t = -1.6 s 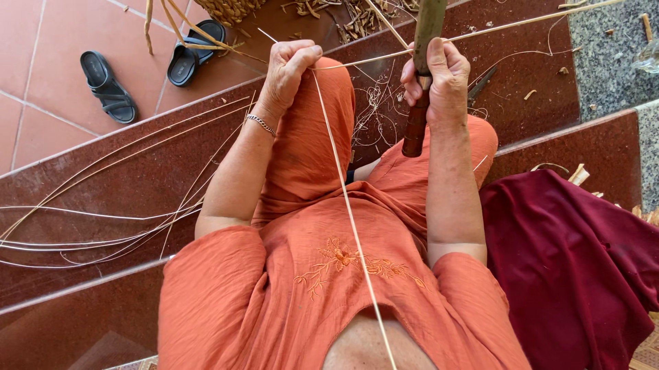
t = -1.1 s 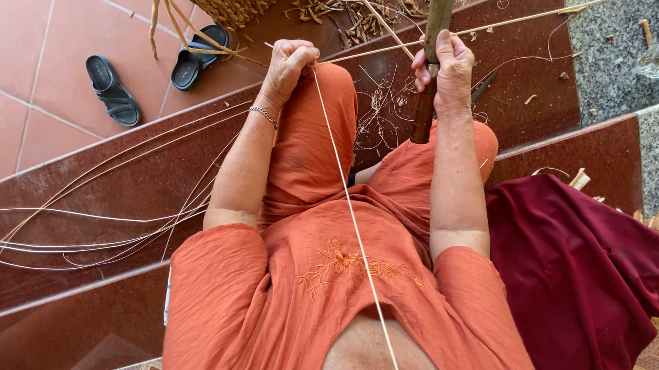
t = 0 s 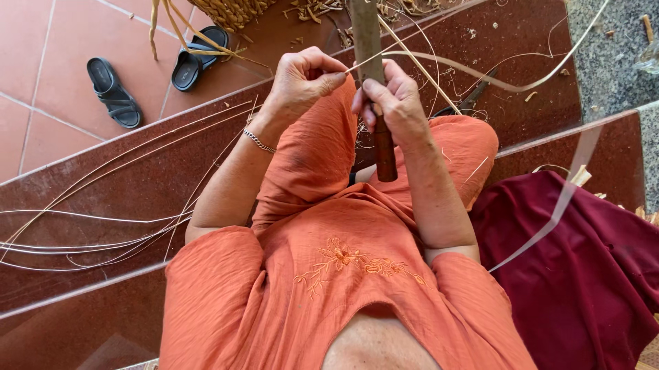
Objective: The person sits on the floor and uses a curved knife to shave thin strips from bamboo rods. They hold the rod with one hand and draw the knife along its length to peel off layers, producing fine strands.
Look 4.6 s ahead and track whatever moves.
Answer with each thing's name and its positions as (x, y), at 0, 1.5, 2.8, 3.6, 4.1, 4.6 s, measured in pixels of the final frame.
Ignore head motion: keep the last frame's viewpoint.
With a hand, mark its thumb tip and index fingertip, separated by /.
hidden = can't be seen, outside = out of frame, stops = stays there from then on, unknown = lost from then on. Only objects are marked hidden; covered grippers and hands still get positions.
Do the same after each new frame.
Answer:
wooden-handled knife: (375, 90) (383, 154) (406, 114) (371, 114) (373, 125) (412, 118)
thin split bamboo strips: (396, 53) (385, 43) (335, 102) (334, 114) (380, 100) (352, 111)
left hand: (344, 78)/(344, 71) (320, 36)/(322, 34) (181, 163)/(189, 154) (279, 130)/(278, 103) (345, 113)/(345, 110) (291, 127)/(297, 128)
right hand: (368, 80)/(363, 73) (390, 137)/(362, 139) (408, 88)/(391, 70) (374, 104)/(361, 93) (374, 116)/(364, 100) (419, 101)/(410, 94)

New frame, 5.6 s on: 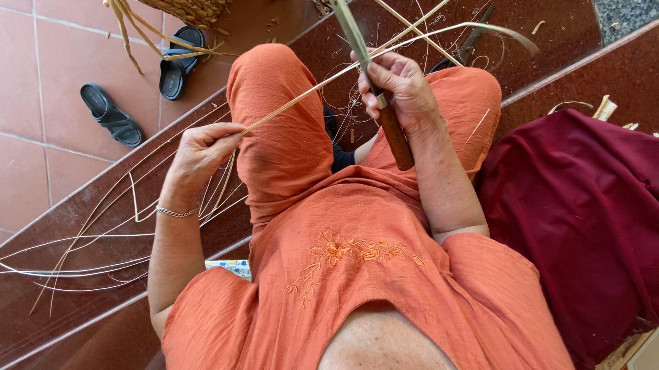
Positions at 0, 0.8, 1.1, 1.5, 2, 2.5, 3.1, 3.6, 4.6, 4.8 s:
wooden-handled knife: (374, 84) (358, 97) (344, 95) (342, 98) (428, 66) (351, 93) (433, 61) (434, 58) (426, 51) (424, 53)
thin split bamboo strips: (314, 89) (297, 109) (287, 112) (312, 97) (318, 86) (322, 102) (142, 242) (164, 228) (202, 208) (196, 206)
left hand: (240, 138)/(245, 129) (211, 156)/(213, 149) (221, 145)/(219, 113) (303, 108)/(302, 105) (232, 135)/(234, 128) (318, 113)/(322, 106) (67, 149)/(78, 161) (220, 161)/(222, 161) (258, 175)/(257, 169) (262, 164)/(260, 161)
right hand: (373, 64)/(358, 54) (353, 71)/(333, 64) (341, 73)/(327, 73) (343, 82)/(329, 75) (431, 25)/(414, 19) (354, 77)/(341, 71) (442, 24)/(423, 21) (427, 17)/(413, 18) (413, 1)/(399, 4) (413, 8)/(401, 8)

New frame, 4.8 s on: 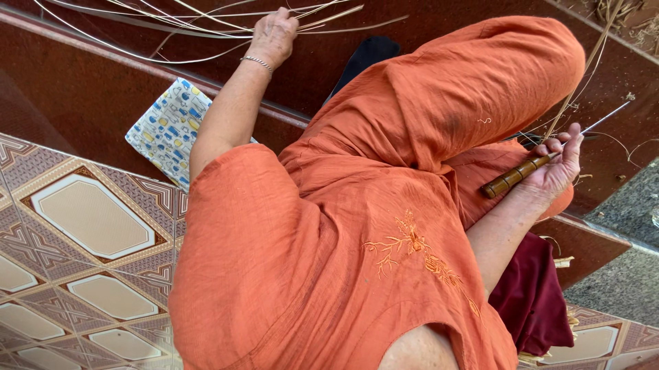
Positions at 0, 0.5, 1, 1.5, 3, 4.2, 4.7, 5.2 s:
wooden-handled knife: (556, 151) (543, 147) (555, 139) (592, 154) (625, 221) (610, 229) (605, 215) (608, 230)
thin split bamboo strips: (211, 21) outside outside hidden hidden hidden hidden hidden
long pale bamboo rod: (594, 53) (594, 53) (622, 22) outside (604, 12) (615, 40) (595, 30) (572, 37)
right hand: (602, 121)/(592, 104) (578, 129)/(570, 106) (605, 138)/(587, 96) (630, 167)/(625, 120) (648, 243)/outside (615, 250)/(631, 193) (619, 238)/(621, 183) (617, 246)/(602, 185)

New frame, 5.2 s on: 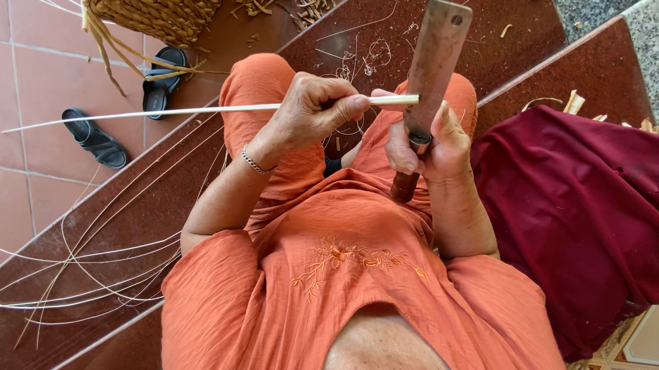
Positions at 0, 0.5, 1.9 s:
wooden-handled knife: (427, 105) (412, 106) (397, 130)
long pale bamboo rod: (211, 109) (232, 112) (261, 91)
left hand: (368, 105)/(365, 108) (389, 104)/(388, 99) (467, 83)/(478, 57)
right hand: (443, 108)/(381, 92) (434, 108)/(381, 99) (414, 66)/(381, 79)

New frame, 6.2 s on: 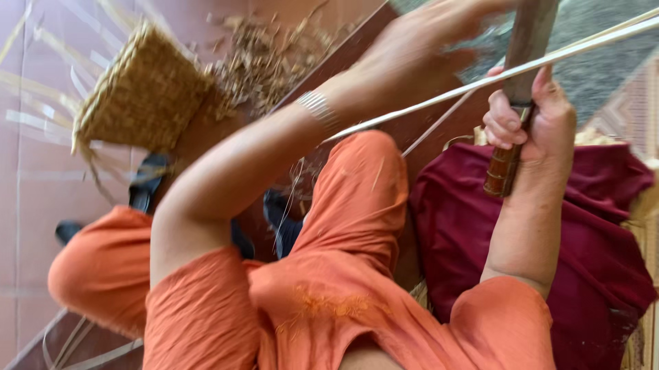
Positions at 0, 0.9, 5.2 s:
wooden-handled knife: (521, 92) (569, 29) (410, 113)
long pale bamboo rod: (494, 79) (484, 51) (380, 102)
left hand: (420, 50)/(432, 20) (353, 119)/(353, 117) unknown
right hand: (552, 66)/(502, 86) outside/(543, 12) (397, 96)/(394, 96)

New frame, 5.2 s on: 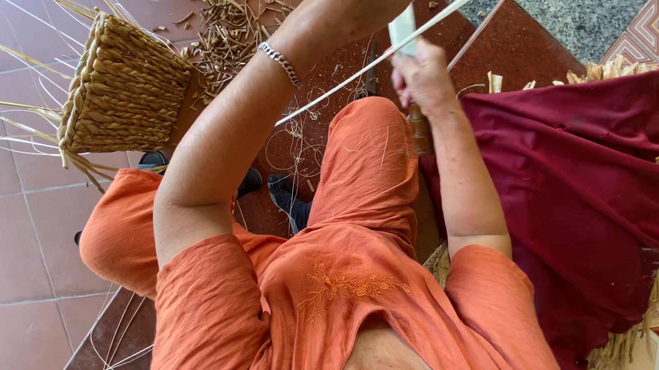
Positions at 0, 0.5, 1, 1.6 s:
wooden-handled knife: (410, 72) (506, 66) (482, 34) (441, 41)
long pale bamboo rod: (376, 62) (374, 72) (384, 34) outside
right hand: (395, 53)/(391, 54) (497, 7)/(499, 22) outside outside/(420, 10)

